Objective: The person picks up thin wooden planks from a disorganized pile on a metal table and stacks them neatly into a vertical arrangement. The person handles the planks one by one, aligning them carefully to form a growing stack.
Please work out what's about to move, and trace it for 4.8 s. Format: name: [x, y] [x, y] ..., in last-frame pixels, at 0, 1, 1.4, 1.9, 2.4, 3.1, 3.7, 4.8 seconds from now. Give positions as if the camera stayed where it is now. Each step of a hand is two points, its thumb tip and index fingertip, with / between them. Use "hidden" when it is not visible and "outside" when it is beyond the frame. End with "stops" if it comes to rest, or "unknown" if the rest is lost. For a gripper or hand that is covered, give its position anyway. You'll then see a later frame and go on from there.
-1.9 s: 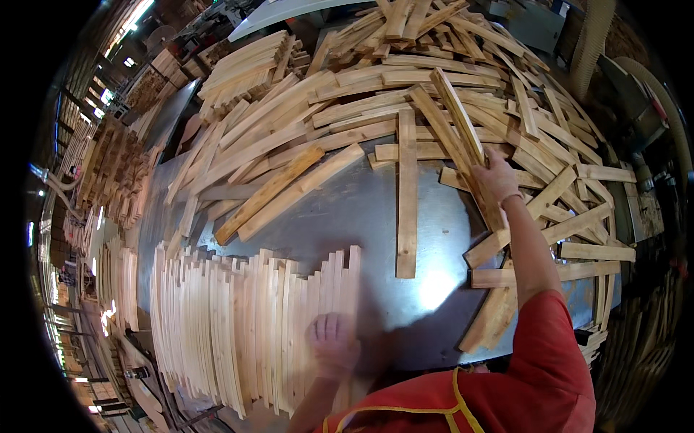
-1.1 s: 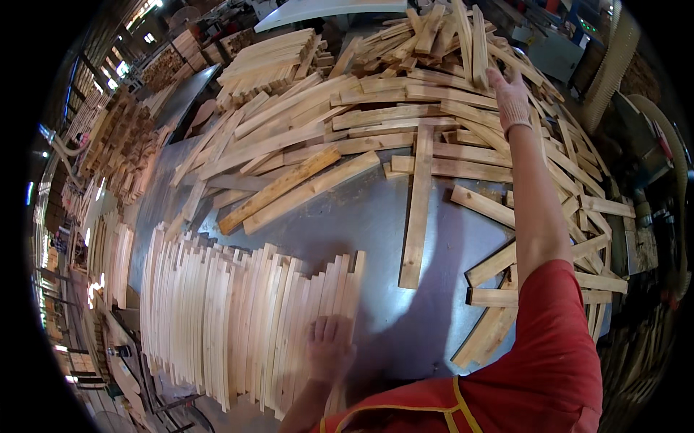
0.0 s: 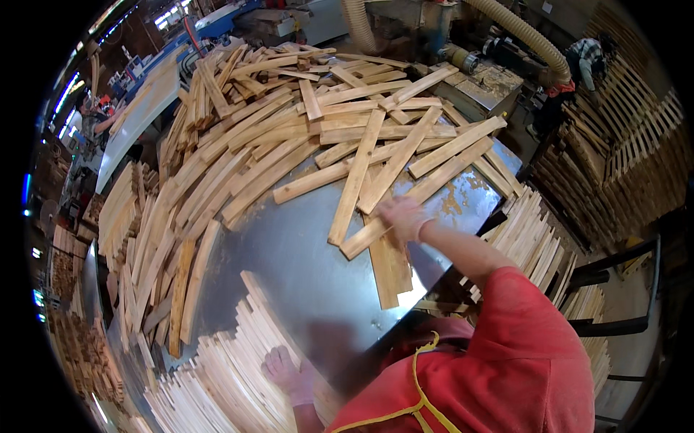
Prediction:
pair of pale wooden planks: [377, 168] [350, 178] [335, 257] [294, 325] stops
tan wooden plank: [423, 189] [423, 189] [423, 189] [423, 189] [451, 162] [391, 204] [310, 331] [310, 331]
pale knotted plank: hidden [341, 174] [341, 174] [341, 174] [341, 174] [341, 174] [341, 174] [341, 229]
left hand: [303, 365]/[282, 349] [303, 366]/[282, 355] [298, 362]/[283, 349] [306, 349]/[283, 338] [301, 349]/[277, 336] [306, 352]/[283, 340] [335, 352]/[305, 339] [338, 355]/[310, 341]
right hand: [392, 228]/[382, 215] [363, 188]/[339, 175] [327, 273]/[324, 246] [377, 249]/[371, 242] [441, 172]/[434, 166] [391, 219]/[371, 189] [340, 237]/[337, 228] [345, 238]/[338, 209]

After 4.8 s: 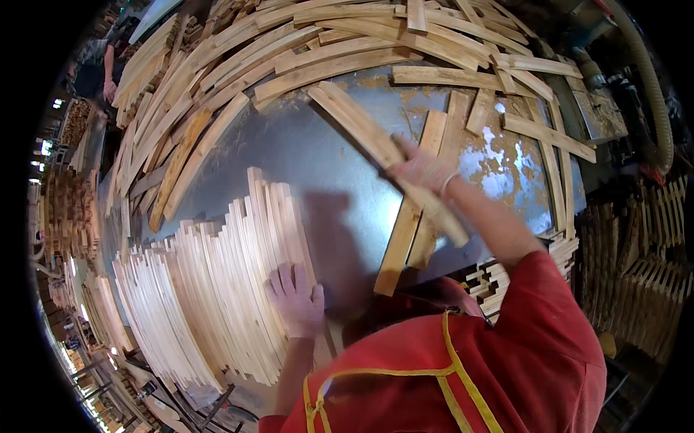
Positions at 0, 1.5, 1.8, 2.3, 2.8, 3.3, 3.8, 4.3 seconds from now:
pale knotted plank: [387, 160] [316, 240] hidden hidden hidden hidden hidden hidden
pair of tan wooden planks: [423, 200] [364, 240] [314, 235] [314, 235] [314, 235] hidden hidden hidden
light wooden plank: [548, 135] [548, 135] [548, 135] [514, 154] [410, 195] stops
pair of thin wooden planks: [555, 168] [555, 168] [555, 168] [555, 168] [550, 161] [557, 141] [432, 179] [396, 173]
left hand: [317, 291]/[296, 266] [330, 284]/[310, 260] [333, 278]/[312, 254] [329, 281]/[298, 265] [333, 276]/[309, 273] [331, 279]/[313, 257] [338, 268]/[320, 248] [347, 277]/[326, 257]
right hand: [386, 175]/[394, 137] [348, 277]/[357, 239] [402, 204]/[396, 182] [498, 164]/[490, 146] [557, 177]/[564, 171] [572, 186]/[580, 160] [492, 225]/[493, 180] [453, 200]/[441, 156]

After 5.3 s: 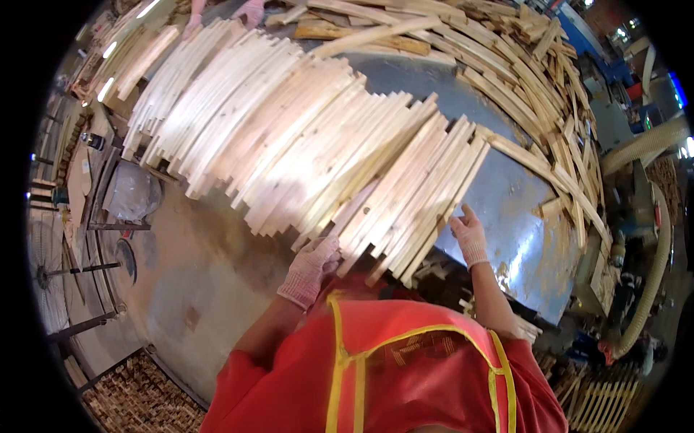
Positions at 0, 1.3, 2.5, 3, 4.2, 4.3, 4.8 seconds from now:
bundle of pale planks: [418, 200] [408, 191] [469, 160] [402, 122] [386, 158] [387, 159] [353, 124]
row of aligned pale planks: [282, 141] [282, 141] [282, 141] [282, 141] [282, 141] [282, 141] [239, 119]
left hand: [332, 242]/[339, 241] [258, 161]/[232, 139] [467, 163]/[435, 128] [337, 113]/[340, 74] [374, 212]/[375, 181] [382, 203]/[384, 177] [328, 146]/[328, 152]
right hand: [450, 218]/[463, 206] [434, 203]/[435, 197] [485, 170]/[482, 162] [418, 146]/[424, 123] [415, 161]/[417, 159] [413, 159]/[416, 161] [349, 124]/[361, 141]

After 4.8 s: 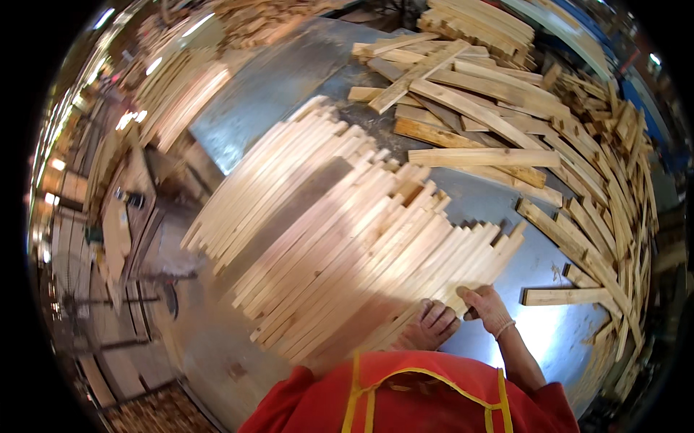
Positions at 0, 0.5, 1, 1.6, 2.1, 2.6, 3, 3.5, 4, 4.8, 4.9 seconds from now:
bundle of pale planks: [461, 276] [323, 189] [288, 178] [288, 178] [288, 178] [288, 178] [288, 178] [288, 178] [288, 178] hidden hidden
row of aligned pale planks: [320, 227] [233, 160] [224, 153] stops
orange-tinted plank: [468, 149] [468, 149] [421, 124] [422, 192] [346, 199] [305, 191] [305, 191] hidden hidden hidden hidden
tan wooden plank: hidden hidden hidden [409, 216] [409, 216] [409, 216] [381, 211] [363, 188] [288, 155] hidden hidden
light wooden plank: hidden hidden hidden hidden hidden hidden [534, 237] [516, 250] [321, 174] stops
golden wooden plank: hidden hidden hidden [522, 192] [522, 192] [522, 192] [522, 192] [522, 192] [522, 192] [502, 244] [490, 198]
left hand: [441, 320]/[440, 329] [299, 238]/[300, 212] [279, 209]/[276, 183] [282, 202]/[279, 178] [199, 231]/[195, 227] [180, 236]/[187, 232] [289, 223]/[278, 193] [313, 261]/[316, 230] [297, 217]/[295, 198] [300, 209]/[296, 180] [299, 213]/[295, 184]
right hand: [461, 289]/[470, 309] [316, 183]/[345, 190] [441, 158]/[453, 124] [425, 229]/[444, 196] [313, 217]/[336, 206] [383, 206]/[389, 187] [370, 237]/[366, 216] [507, 224]/[527, 222] [287, 244]/[291, 223] [497, 248]/[519, 239] [485, 221]/[509, 202]

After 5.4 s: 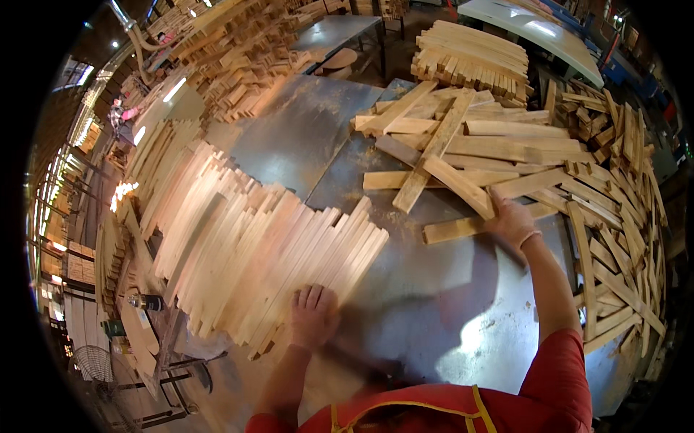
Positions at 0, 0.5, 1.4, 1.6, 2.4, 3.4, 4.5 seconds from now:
golden wooden plank: [477, 200] [359, 298] [362, 295] hidden hidden hidden hidden
golden wooden plank: [583, 271] [583, 271] [538, 308] [525, 342] [361, 299] hidden hidden
tan wooden plank: [483, 224] [483, 224] [498, 252] [510, 279] hidden hidden hidden
dark brown plank: [418, 160] [418, 160] [418, 160] [418, 160] [431, 210] [500, 153] [500, 153]
pale wooden plank: hidden hidden hidden hidden [507, 249] [507, 249] [485, 243]
left hand: [337, 317]/[328, 291] [352, 320]/[347, 285] [344, 323]/[347, 297] [347, 322]/[349, 295] [358, 330]/[360, 305] [361, 326]/[359, 303] [357, 333]/[360, 307]
right hand: [485, 224]/[494, 187] [349, 314]/[356, 311] [526, 308]/[551, 271] [516, 343]/[544, 313] [408, 264]/[416, 248] [370, 346]/[392, 325] [507, 277]/[515, 238]

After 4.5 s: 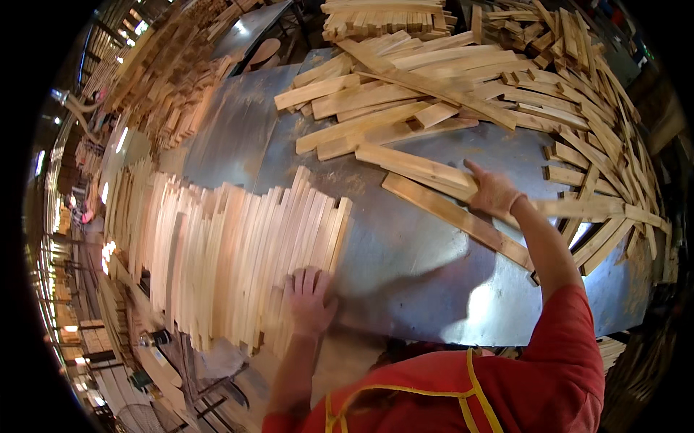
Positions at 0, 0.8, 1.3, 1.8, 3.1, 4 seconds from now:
pale wooden plank: [434, 176] [360, 258] [358, 260] hidden hidden hidden
brownish wooden plank: [455, 220] [455, 220] [455, 220] [431, 260] [292, 319] hidden
tan wooden plank: hidden [477, 315] [375, 235] [293, 343] [293, 343] hidden
left hand: [335, 302]/[327, 274] [359, 295]/[341, 266] [355, 297]/[341, 268] [328, 310]/[307, 290] [347, 348]/[334, 317] [215, 279]/[201, 260]
right hand: [471, 205]/[469, 163] [476, 288]/[463, 256] [441, 232]/[446, 199] [449, 261]/[462, 227] [358, 332]/[355, 318] [482, 287]/[499, 262]

